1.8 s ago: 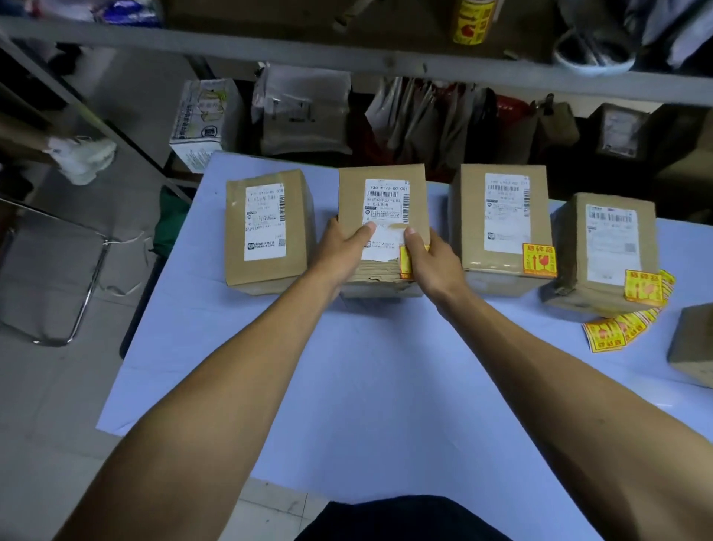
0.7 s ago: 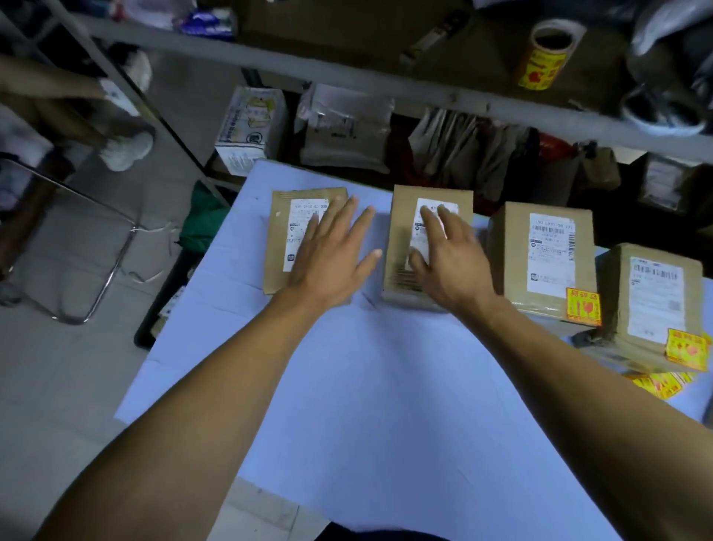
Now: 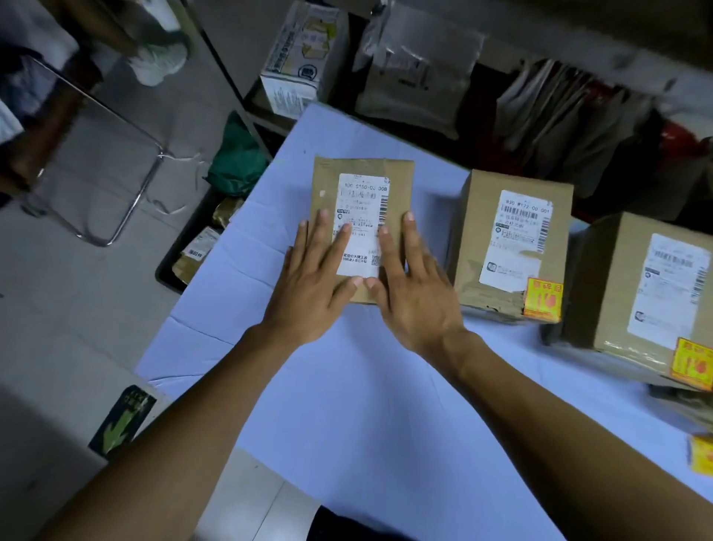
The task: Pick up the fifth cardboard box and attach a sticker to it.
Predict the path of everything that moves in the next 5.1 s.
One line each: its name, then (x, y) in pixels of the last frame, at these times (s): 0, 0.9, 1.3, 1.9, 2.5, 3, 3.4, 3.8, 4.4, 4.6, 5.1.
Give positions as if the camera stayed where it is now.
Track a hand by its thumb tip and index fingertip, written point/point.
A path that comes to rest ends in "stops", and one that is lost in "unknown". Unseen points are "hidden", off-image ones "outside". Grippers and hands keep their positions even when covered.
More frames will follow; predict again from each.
cardboard box with white label: (361, 229) (357, 229) (474, 309) (656, 512) (637, 505) stops
yellow and red fragile sticker: (712, 461) (712, 461) (712, 461) (712, 461) (712, 461) (712, 461) (703, 458) outside outside outside outside
left hand: (356, 276)/(341, 227) (338, 243)/(332, 222) (451, 339)/(444, 297) (653, 533)/(634, 493) outside outside/(705, 471) outside/(707, 473) outside outside outside outside
right hand: (371, 279)/(391, 231) (386, 233)/(402, 208) (530, 335)/(520, 276) outside outside outside outside outside outside outside outside

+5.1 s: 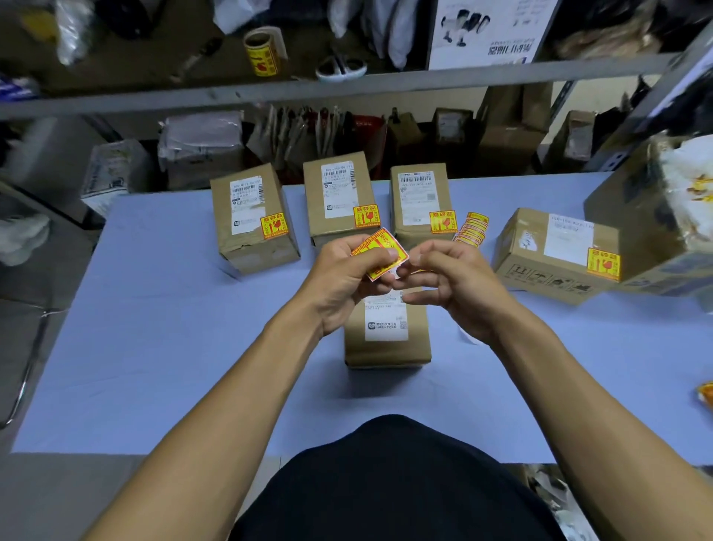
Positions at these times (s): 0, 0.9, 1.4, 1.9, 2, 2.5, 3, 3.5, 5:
yellow and red fragile sticker: (380, 254) (402, 269) (421, 280) (377, 287) (376, 289) (391, 297) (413, 301) (413, 331) (421, 333)
white sticker backing paper: hidden hidden (430, 270) (471, 333) (476, 336) hidden hidden hidden hidden
left hand: (394, 255)/(397, 255) (405, 267)/(406, 265) (413, 273)/(423, 282) (362, 285)/(370, 294) (361, 290)/(370, 298) (370, 295)/(375, 299) (354, 291)/(357, 292) (399, 326)/(402, 332) (405, 329)/(405, 340)
right hand: (407, 260)/(407, 263) (405, 263)/(405, 272) (438, 280)/(435, 290) (483, 334)/(488, 345) (486, 341)/(495, 356) (425, 315)/(415, 288) (416, 308)/(422, 311) (419, 333)/(424, 335) (429, 330)/(432, 338)

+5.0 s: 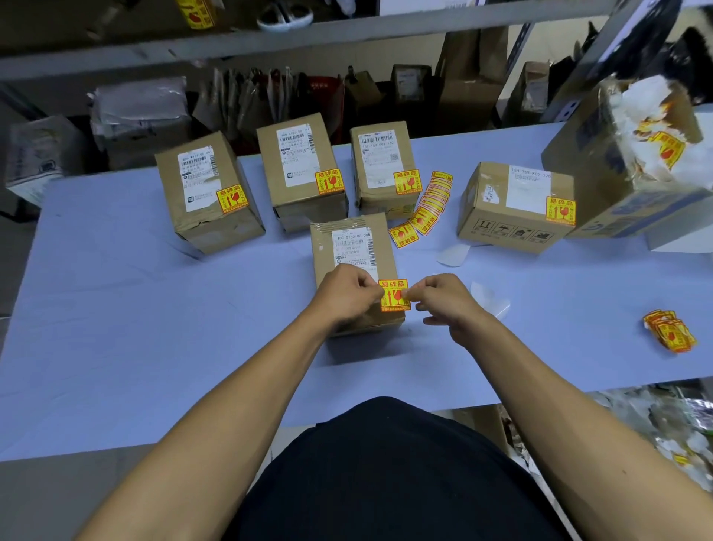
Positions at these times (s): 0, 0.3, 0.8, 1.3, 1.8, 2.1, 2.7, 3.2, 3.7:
cardboard box with white label: (355, 271) (355, 271) (355, 271) (355, 271) (355, 271) (355, 270) (306, 277) (137, 305) (84, 259)
yellow and red fragile sticker: (393, 294) (389, 302) (389, 304) (388, 305) (388, 305) (384, 306) (343, 315) (193, 329) (138, 275)
left hand: (377, 291)/(379, 303) (371, 297)/(368, 306) (372, 299)/(367, 309) (376, 293)/(355, 294) (365, 298)/(346, 262) (342, 275)/(312, 259) (293, 283)/(277, 269) (129, 312)/(124, 301) (84, 265)/(82, 262)
right hand: (401, 290)/(404, 298) (398, 299)/(401, 305) (400, 300)/(405, 307) (396, 298)/(410, 300) (375, 316)/(384, 295) (378, 270)/(385, 265) (334, 272)/(343, 263) (172, 290)/(187, 285) (108, 244)/(130, 246)

